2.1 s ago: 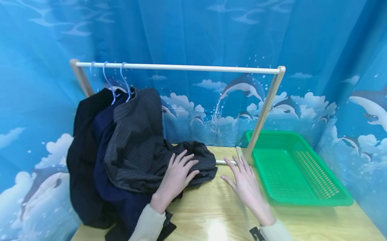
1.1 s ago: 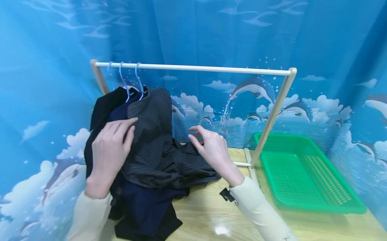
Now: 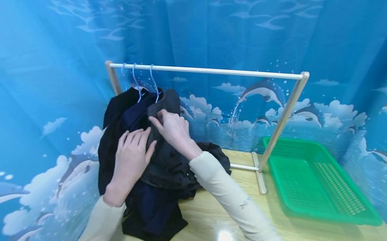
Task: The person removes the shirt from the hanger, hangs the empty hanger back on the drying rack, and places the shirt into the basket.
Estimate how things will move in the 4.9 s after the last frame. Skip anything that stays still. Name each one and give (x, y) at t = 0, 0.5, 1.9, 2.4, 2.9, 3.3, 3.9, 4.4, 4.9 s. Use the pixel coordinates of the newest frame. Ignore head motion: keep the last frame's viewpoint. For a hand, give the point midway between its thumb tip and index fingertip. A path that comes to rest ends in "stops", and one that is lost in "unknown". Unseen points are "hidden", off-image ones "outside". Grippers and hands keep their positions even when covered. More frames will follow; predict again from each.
dark gray striped shirt: (166, 151) (171, 155) (196, 144) (205, 149) (213, 157) (220, 161) (228, 170) (227, 168) (237, 172)
light blue wire hanger: (158, 95) (162, 96) (204, 95) (213, 107) (224, 124) (231, 130) (235, 141) (232, 135) (238, 142)
left hand: (151, 136) (159, 140) (145, 133) (145, 135) (151, 136) (171, 130) (188, 136) (185, 136) (193, 149)
right hand: (154, 117) (161, 120) (217, 116) (231, 129) (244, 144) (251, 151) (259, 159) (264, 155) (277, 158)

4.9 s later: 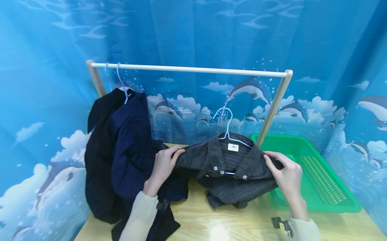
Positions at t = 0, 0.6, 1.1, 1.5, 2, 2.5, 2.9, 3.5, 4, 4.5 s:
dark gray striped shirt: (227, 171) (229, 171) (230, 171) (229, 172) (226, 173) (222, 175) (220, 176) (224, 176) (224, 175) (220, 172)
light blue wire hanger: (227, 141) (231, 142) (231, 143) (229, 143) (226, 145) (219, 149) (212, 152) (207, 156) (204, 149) (206, 145)
left hand: (183, 150) (182, 154) (183, 156) (185, 155) (184, 154) (189, 155) (191, 156) (183, 154) (182, 152) (184, 150)
right hand: (265, 154) (267, 158) (267, 158) (265, 159) (260, 161) (253, 163) (246, 165) (260, 160) (260, 155) (252, 160)

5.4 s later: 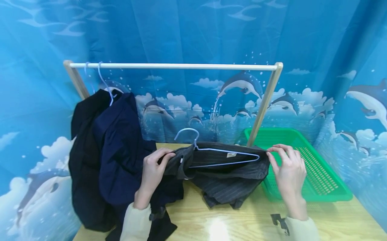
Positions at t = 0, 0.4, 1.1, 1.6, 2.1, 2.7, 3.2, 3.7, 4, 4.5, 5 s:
dark gray striped shirt: (220, 174) (219, 174) (215, 174) (215, 174) (216, 173) (208, 174) stops
light blue wire hanger: (198, 153) (193, 150) (198, 158) (204, 160) (221, 156) (261, 143) (259, 134) (241, 120) (226, 104) (216, 110) (212, 112)
left hand: (174, 153) (171, 151) (178, 153) (184, 155) (182, 157) (168, 153) (176, 155) (183, 159) (183, 159) (187, 161) (189, 161)
right hand: (268, 152) (263, 151) (241, 161) (246, 161) (267, 157) (315, 154) (305, 150) (280, 139) (264, 122) (250, 124) (252, 127)

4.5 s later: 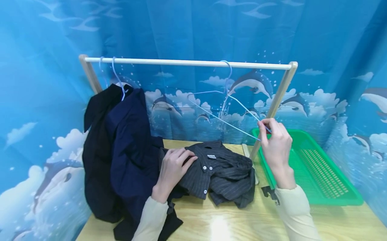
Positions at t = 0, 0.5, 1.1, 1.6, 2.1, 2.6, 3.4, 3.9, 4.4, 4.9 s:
dark gray striped shirt: (216, 173) (216, 173) (217, 173) (213, 171) (210, 172) (217, 171) (222, 173) (223, 181) (225, 188) (224, 187)
left hand: (195, 158) (197, 159) (198, 159) (202, 161) (207, 163) (206, 159) (221, 174) (220, 185) (207, 164) (203, 159)
right hand: (260, 123) (263, 126) (244, 146) (198, 166) (210, 162) (232, 169) (228, 173) (228, 191) (231, 200) (231, 200)

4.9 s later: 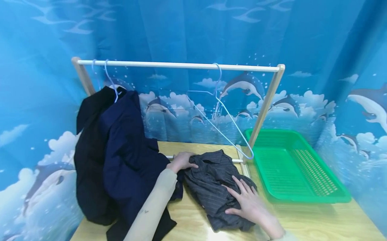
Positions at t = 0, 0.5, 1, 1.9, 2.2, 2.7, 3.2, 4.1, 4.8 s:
dark gray striped shirt: (218, 187) (218, 184) (220, 186) (224, 199) (223, 199) (223, 198) (222, 196) (228, 180) (283, 179)
left hand: (197, 160) (200, 154) (216, 171) (217, 195) (217, 193) (220, 186) (218, 188) (225, 177) (275, 173)
right hand: (225, 200) (223, 195) (222, 192) (216, 168) (225, 194) (225, 198) (224, 194) (234, 180) (285, 170)

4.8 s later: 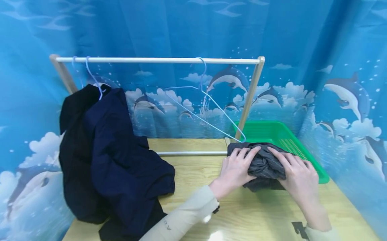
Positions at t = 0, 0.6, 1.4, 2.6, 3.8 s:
dark gray striped shirt: (266, 165) (281, 161) (275, 163) stops
left hand: (260, 162) (279, 162) (271, 162) (192, 149) (79, 123)
right hand: (268, 158) (287, 156) (279, 159) (216, 157) (151, 130)

